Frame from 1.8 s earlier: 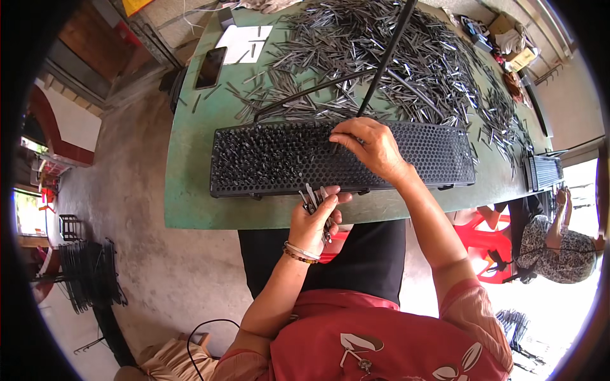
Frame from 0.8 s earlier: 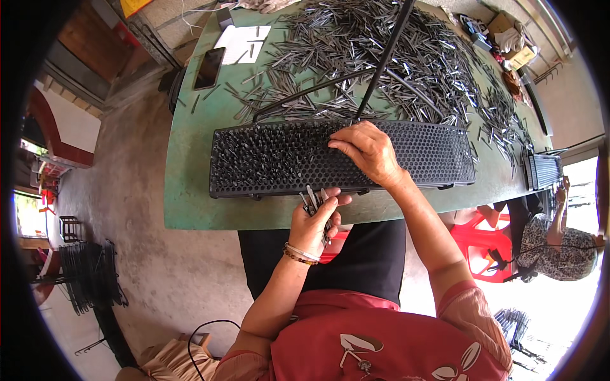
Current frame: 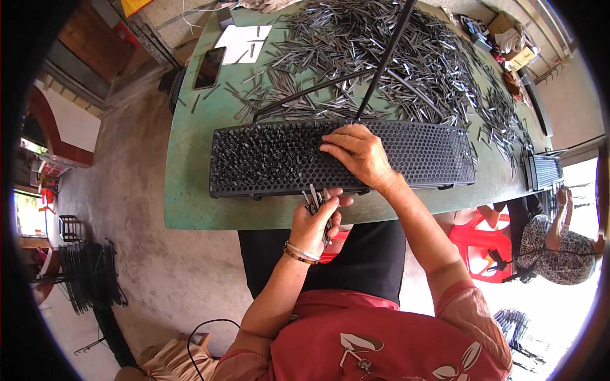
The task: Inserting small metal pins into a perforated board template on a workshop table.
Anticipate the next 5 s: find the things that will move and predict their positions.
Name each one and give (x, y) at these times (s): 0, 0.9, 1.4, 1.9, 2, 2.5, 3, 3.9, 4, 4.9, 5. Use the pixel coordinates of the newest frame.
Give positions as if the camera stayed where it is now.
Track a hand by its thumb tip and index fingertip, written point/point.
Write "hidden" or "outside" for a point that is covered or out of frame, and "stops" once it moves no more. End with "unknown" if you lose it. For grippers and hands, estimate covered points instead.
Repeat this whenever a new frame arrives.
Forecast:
bundle of metal pins: (317, 206) (327, 214) (323, 215) (290, 208) (295, 212) (302, 220) (327, 249) (317, 229) (317, 227) (315, 221) (319, 232)
few thin metal pins: hidden hidden hidden hidden hidden hidden hidden hidden hidden (332, 197) (335, 176)
left hand: (335, 198)/(339, 192) (338, 210)/(347, 199) (336, 209)/(344, 201) (302, 201)/(299, 186) (303, 206)/(298, 189) (317, 217)/(317, 205) (335, 237)/(343, 233) (325, 221)/(335, 215) (326, 219)/(335, 212) (328, 211)/(335, 209) (332, 218)/(340, 218)
right hand: (328, 149)/(330, 139) (334, 151)/(337, 145) (343, 144)/(347, 140) (340, 151)/(343, 143) (341, 152)/(344, 144) (314, 210)/(314, 196) (325, 144)/(327, 130) (323, 195)/(324, 187) (325, 206)/(326, 200) (333, 183)/(331, 177) (336, 166)/(336, 160)

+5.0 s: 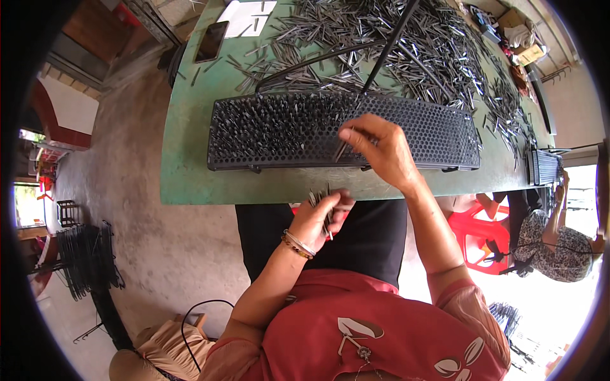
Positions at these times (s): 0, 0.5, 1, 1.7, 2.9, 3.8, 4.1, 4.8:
bundle of metal pins: (322, 208) (325, 219) (327, 211) (322, 205) (315, 201) (302, 194) (298, 189) (314, 204)
few thin metal pins: (341, 150) (338, 124) hidden hidden hidden hidden hidden hidden
few thin metal pins: hidden hidden hidden (337, 179) (327, 124) (321, 159) (324, 164) (330, 127)
left hand: (336, 194)/(344, 195) (338, 212)/(345, 213) (338, 204)/(349, 198) (332, 194)/(343, 184) (326, 192)/(335, 184) (311, 178)/(321, 173) (316, 179)/(321, 176) (322, 193)/(334, 187)
right hand: (343, 139)/(343, 133) (339, 118)/(338, 109) (336, 130)/(333, 115) (337, 166)/(334, 164) (333, 121)/(331, 113) (330, 138)/(324, 131) (331, 148)/(325, 141) (340, 117)/(336, 109)

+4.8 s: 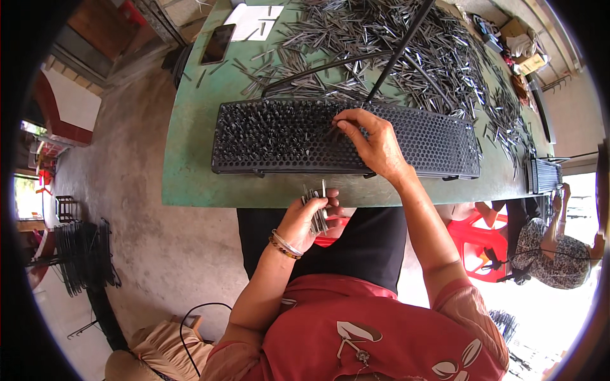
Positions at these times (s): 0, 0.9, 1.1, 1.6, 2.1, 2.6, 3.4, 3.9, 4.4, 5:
right hand: (343, 125)/(339, 117) (337, 136)/(332, 126) (335, 135)/(329, 121) (336, 136)/(334, 124) (326, 180)/(328, 173) (327, 179)/(326, 179) (323, 135)/(325, 126) (319, 144)/(316, 133) (325, 193)/(324, 186) (334, 139)/(333, 132)

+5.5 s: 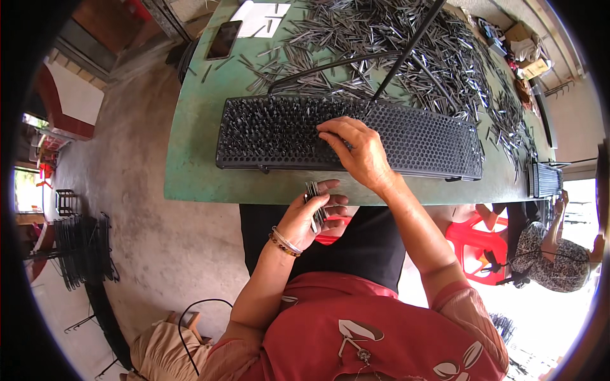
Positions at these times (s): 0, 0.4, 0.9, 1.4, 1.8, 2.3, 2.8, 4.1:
bundle of metal pins: (315, 206) (310, 203) (302, 194) (303, 192) (306, 195) (307, 193) (312, 194) (299, 193)
few thin metal pins: (326, 145) (322, 144) (327, 171) (329, 167) (328, 139) (324, 144) hidden hidden
right hand: (328, 136)/(325, 127) (334, 134)/(330, 125) (336, 160)/(331, 152) (339, 155)/(337, 146) (340, 132)/(337, 123) (336, 139)/(334, 130) (331, 148)/(326, 139) (328, 169)/(324, 163)

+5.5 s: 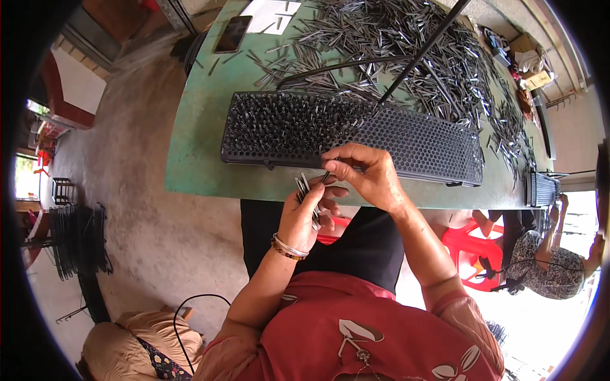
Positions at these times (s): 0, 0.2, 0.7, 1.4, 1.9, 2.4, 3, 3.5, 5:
bundle of metal pins: (307, 197) (312, 203) (314, 206) (312, 197) (308, 196) (312, 197) (311, 197) (313, 196) (328, 210)
few thin metal pins: (325, 176) (324, 149) hidden hidden hidden hidden hidden hidden hidden
few thin metal pins: hidden hidden hidden (334, 184) (327, 151) hidden hidden hidden hidden
left hand: (316, 184)/(329, 178) (320, 192)/(333, 186) (321, 198)/(340, 194) (326, 190)/(339, 189) (318, 187)/(331, 187) (322, 189)/(335, 189) (321, 189)/(336, 189) (323, 190)/(337, 190) (335, 204)/(350, 198)
right hand: (332, 167)/(327, 157) (332, 147)/(329, 135) (320, 158)/(318, 143) (337, 172)/(335, 166) (336, 143)/(337, 132) (329, 153)/(329, 143) (333, 147)/(333, 136) (340, 147)/(338, 135) (343, 142)/(342, 128)

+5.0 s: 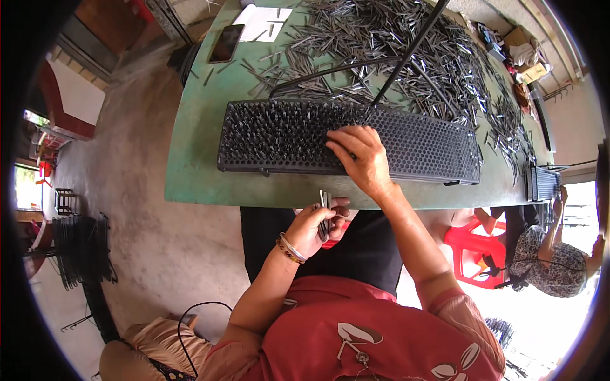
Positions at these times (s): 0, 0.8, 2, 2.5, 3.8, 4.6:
bundle of metal pins: (325, 214) (325, 209) (324, 212) (324, 212) (328, 216) (342, 215)
few thin metal pins: hidden (344, 182) (344, 140) (341, 142) hidden hidden
left hand: (331, 208)/(346, 201) (336, 198)/(352, 192) (336, 201)/(352, 197) (336, 201)/(352, 198) (342, 205)/(357, 203) (358, 212)/(370, 216)
right hand: (336, 146)/(334, 132) (350, 168)/(348, 168) (354, 134)/(355, 125) (352, 136)/(352, 127) (354, 138)/(355, 128) (352, 194)/(346, 189)

